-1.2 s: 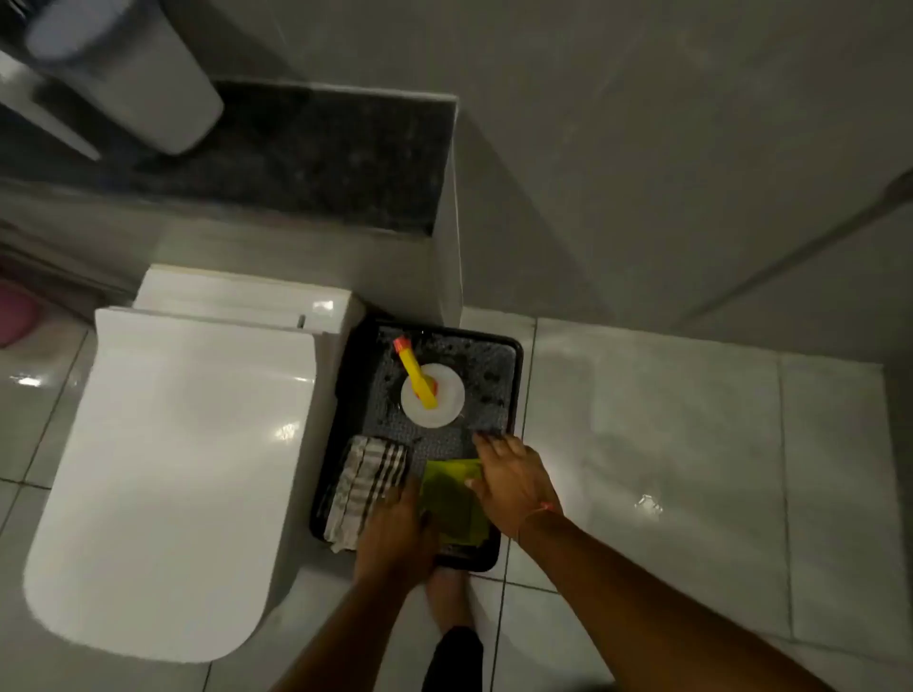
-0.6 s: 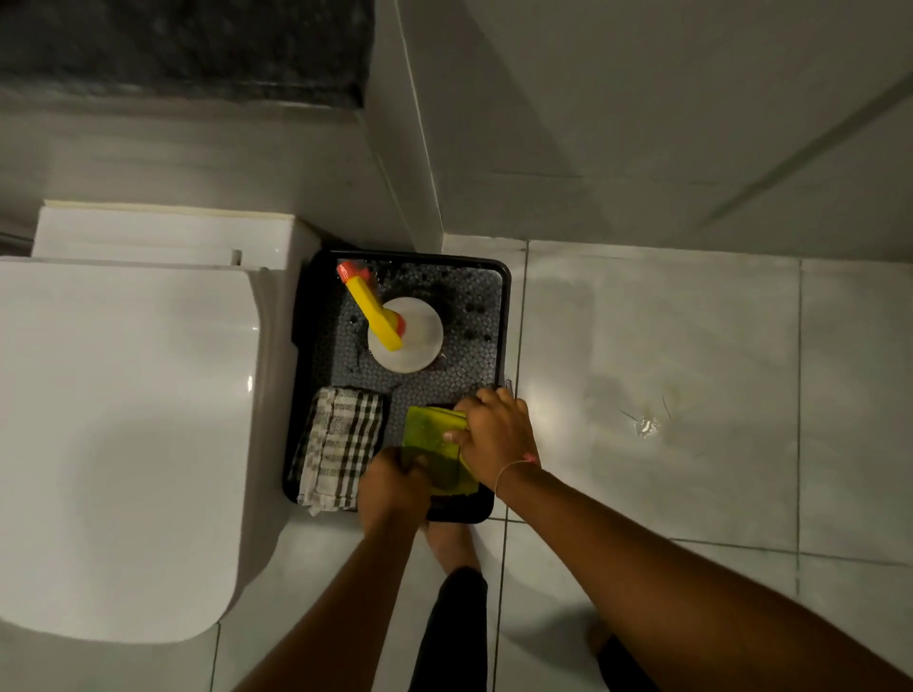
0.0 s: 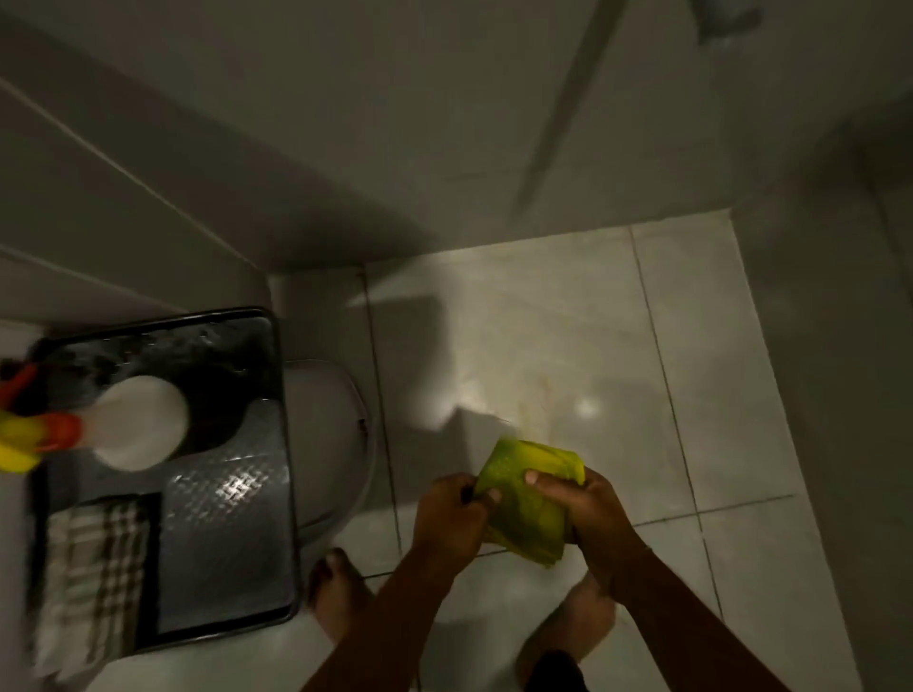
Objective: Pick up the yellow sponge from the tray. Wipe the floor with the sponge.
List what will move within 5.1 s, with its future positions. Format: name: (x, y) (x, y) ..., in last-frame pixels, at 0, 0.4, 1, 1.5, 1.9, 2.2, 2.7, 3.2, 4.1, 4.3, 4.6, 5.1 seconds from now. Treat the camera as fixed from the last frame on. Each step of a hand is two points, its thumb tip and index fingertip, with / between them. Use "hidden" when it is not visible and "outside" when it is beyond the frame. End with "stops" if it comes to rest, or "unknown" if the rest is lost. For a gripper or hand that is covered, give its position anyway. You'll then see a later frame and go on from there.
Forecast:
yellow sponge cloth: (529, 499) (571, 442) (566, 402) (591, 408) (576, 411) (532, 429) (537, 409) (505, 457) (574, 478) (641, 413) (640, 405) (636, 329)
left hand: (495, 493)/(498, 500) (476, 432)/(467, 399) (451, 395)/(440, 366) stops
right hand: (528, 477)/(527, 461) (571, 442)/(575, 437) (549, 430)/(547, 395) (581, 432)/(579, 398) (565, 437)/(560, 402) (534, 463)/(510, 429) (524, 435)/(518, 397) (499, 496)/(478, 464) (574, 514)/(553, 475) (609, 415)/(633, 395) (619, 418)/(629, 392) (609, 332)/(623, 314)

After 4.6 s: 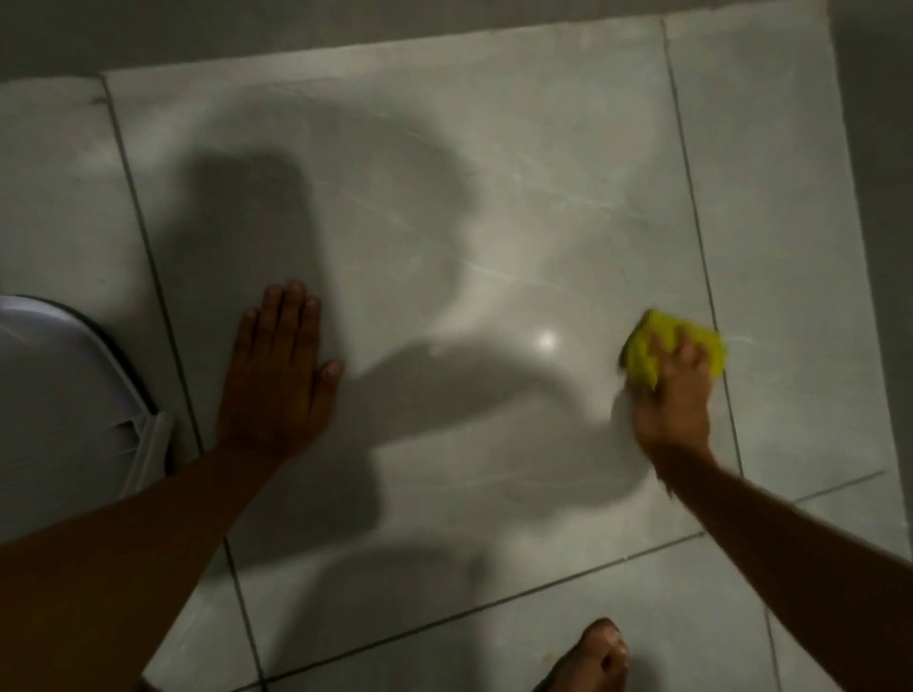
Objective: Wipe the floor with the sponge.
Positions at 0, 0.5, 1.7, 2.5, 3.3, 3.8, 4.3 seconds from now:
yellow sponge cloth: (673, 351) (672, 215) (430, 215) (417, 426) (544, 451) (621, 325) (612, 274)
right hand: (639, 376)/(654, 330) (623, 223)/(646, 190) (425, 270)/(392, 218) (439, 466)/(382, 447) (566, 499)/(506, 466) (594, 375)/(607, 302) (571, 307)/(599, 247)

